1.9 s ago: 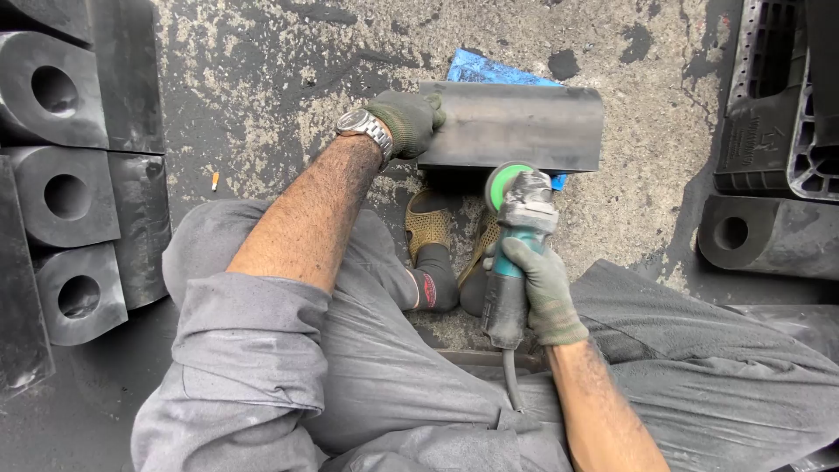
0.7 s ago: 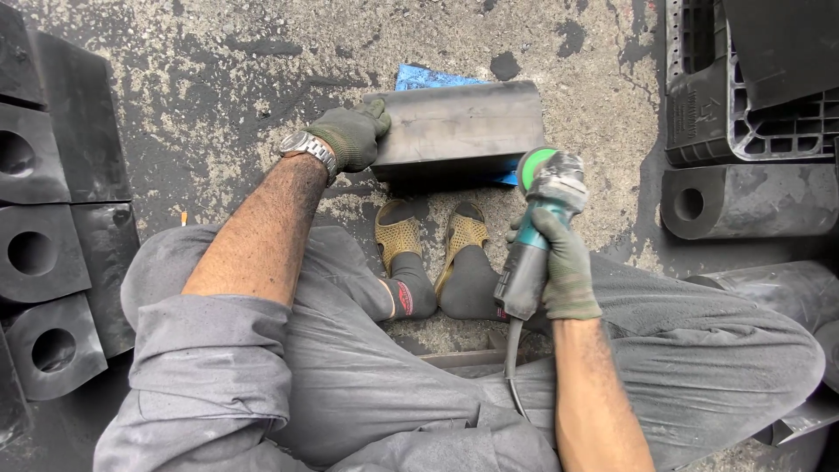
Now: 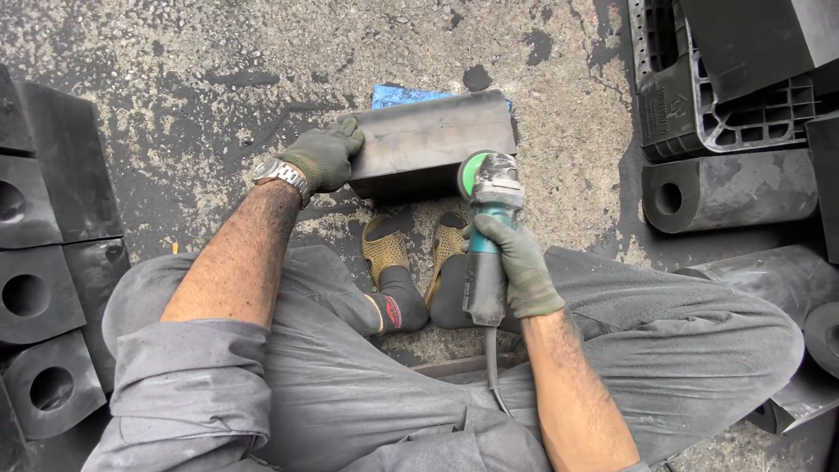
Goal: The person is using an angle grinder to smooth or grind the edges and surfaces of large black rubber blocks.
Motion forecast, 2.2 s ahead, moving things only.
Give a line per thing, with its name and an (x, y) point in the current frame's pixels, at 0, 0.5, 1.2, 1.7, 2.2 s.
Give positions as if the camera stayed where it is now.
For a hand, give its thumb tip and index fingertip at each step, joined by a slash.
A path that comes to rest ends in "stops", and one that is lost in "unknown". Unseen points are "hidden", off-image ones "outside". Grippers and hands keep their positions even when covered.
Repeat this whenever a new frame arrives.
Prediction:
teal angle grinder with green disc: (489, 233) (617, 231) (706, 280) (707, 302) (653, 273)
black rubber block with hole: (430, 144) (431, 142) (421, 139) (431, 145) (250, 170)
left hand: (339, 161)/(360, 130) (390, 167)/(357, 162) (520, 142)/(518, 129) (438, 128)/(451, 123) (222, 259)/(200, 247)
right hand: (480, 220)/(478, 219) (634, 210)/(612, 201) (735, 289)/(688, 247) (732, 308)/(686, 270) (664, 276)/(639, 255)

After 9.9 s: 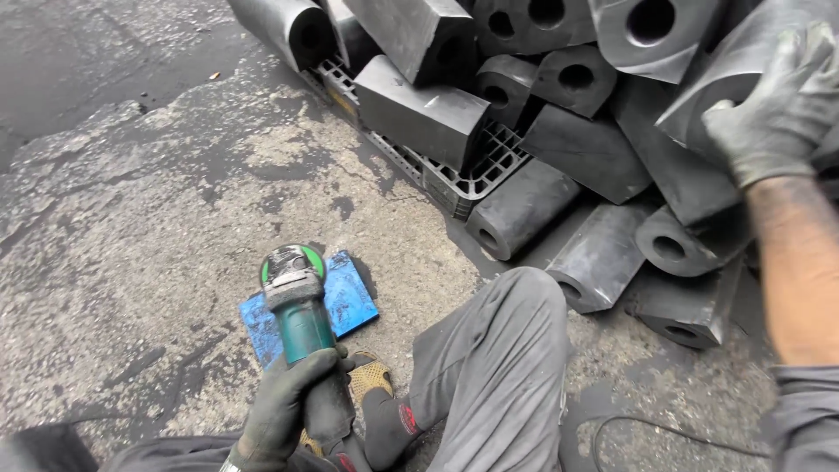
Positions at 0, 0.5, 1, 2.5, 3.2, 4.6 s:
teal angle grinder with green disc: (305, 336) (309, 345) (300, 337) (275, 356) (235, 379) (283, 392)
black rubber block with hole: (747, 81) (735, 92) (706, 133) (437, 212) (426, 221) (242, 318)
left hand: (322, 354)/(334, 349) (329, 366)/(336, 357) (321, 363)/(326, 360) (296, 376)/(304, 365) (256, 401)/(271, 387) (305, 419)/(318, 388)
right hand: (734, 112)/(787, 52) (723, 105)/(727, 55) (693, 166)/(695, 125) (457, 201)/(471, 190) (429, 212)/(464, 201) (346, 362)/(335, 361)

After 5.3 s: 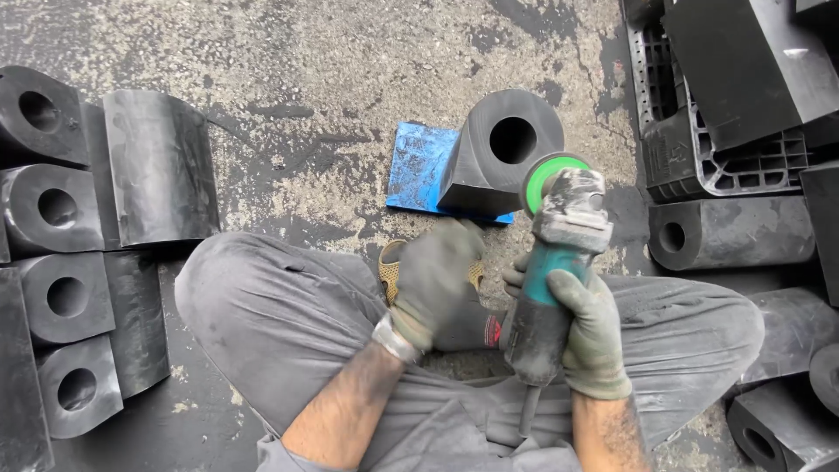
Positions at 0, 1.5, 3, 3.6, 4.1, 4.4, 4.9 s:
teal angle grinder with green disc: (553, 269) (529, 282) (542, 282) (544, 278) (541, 283) (568, 288) (596, 294)
left hand: (478, 247)/(472, 239) (507, 314)/(503, 313) (528, 317)/(526, 314) (533, 311)/(533, 308) (532, 316)/(527, 317) (548, 318)/(537, 320) (574, 335)/(550, 324)
right hand: (556, 275)/(531, 260) (526, 278)/(508, 275) (544, 276)/(525, 270) (551, 275)/(534, 264) (548, 278)/(531, 271) (568, 285)/(544, 278) (599, 293)/(574, 281)

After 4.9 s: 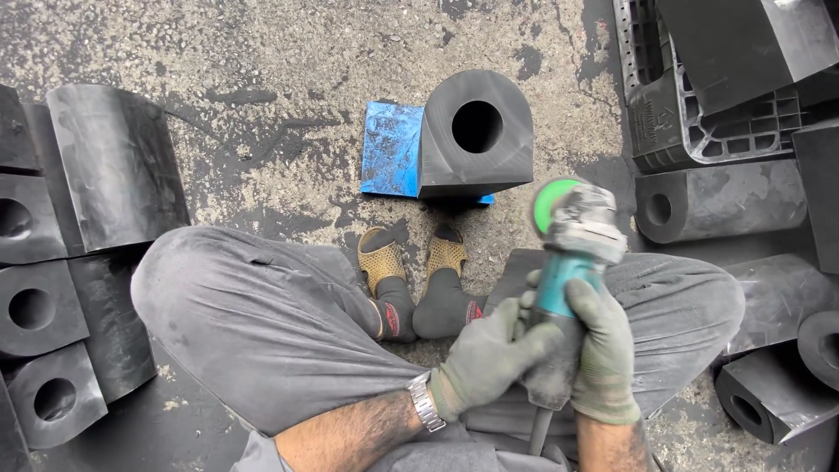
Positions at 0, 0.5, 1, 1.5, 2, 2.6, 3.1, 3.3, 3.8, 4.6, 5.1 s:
teal angle grinder with green disc: (569, 286) (605, 310) (547, 307) (506, 293) (504, 291) (515, 263) (519, 252) (510, 293) (507, 294) (518, 263) (512, 260)
black rubber block with hole: (475, 134) (475, 134) (464, 141) (462, 139) (459, 138) (459, 138) (460, 136) (459, 136) (458, 136) (462, 140) (462, 143)
left hand: (546, 330)/(524, 316) (485, 188)/(448, 139) (446, 124)/(443, 65) (446, 127)/(455, 67) (443, 128)/(454, 66) (443, 129)/(453, 66) (446, 127)/(454, 67) (445, 129)/(454, 67) (447, 118)/(449, 69) (441, 95)/(448, 76) (440, 96)/(447, 76)
right hand: (571, 286)/(547, 272) (623, 297)/(585, 276) (549, 298)/(522, 296) (503, 281)/(483, 282) (503, 277)/(484, 279) (511, 255)/(494, 255) (517, 247)/(500, 246) (513, 279)/(494, 279) (507, 276)/(492, 278) (510, 254)/(499, 246) (510, 246)/(497, 247)

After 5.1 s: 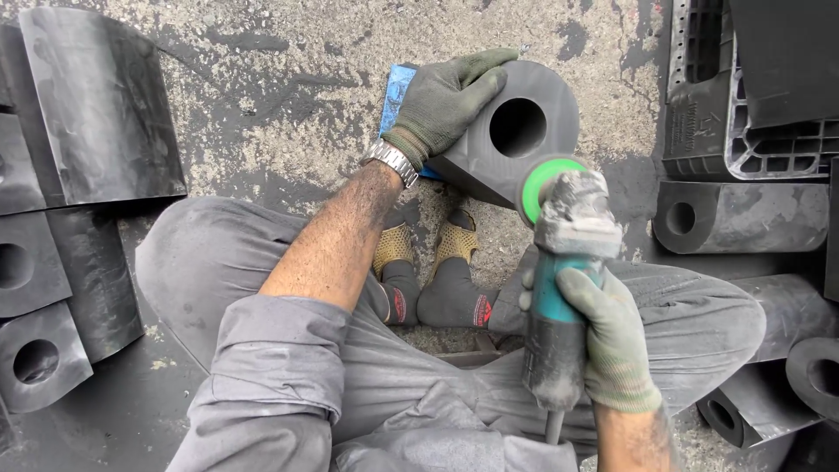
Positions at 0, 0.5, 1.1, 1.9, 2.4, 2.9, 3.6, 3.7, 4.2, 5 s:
teal angle grinder with green disc: (565, 282) (549, 261) (552, 270) (523, 246) (534, 268) (555, 281) (567, 308) (570, 306) (540, 295) (539, 282)
left hand: (500, 76)/(509, 52) (499, 75)/(509, 52) (496, 73)/(509, 55) (484, 56)/(500, 57) (482, 57)/(494, 58) (485, 58)/(489, 71) (502, 113)/(525, 61) (511, 110)/(525, 65) (522, 90)/(523, 61) (524, 92)/(524, 64)
right hand: (568, 269)/(545, 262) (553, 263)/(531, 256) (552, 264)/(530, 254) (526, 239)/(512, 228) (539, 259)/(522, 251) (561, 267)/(539, 253) (575, 300)/(551, 287) (575, 295)/(551, 285) (537, 287)/(520, 275) (543, 268)/(525, 257)

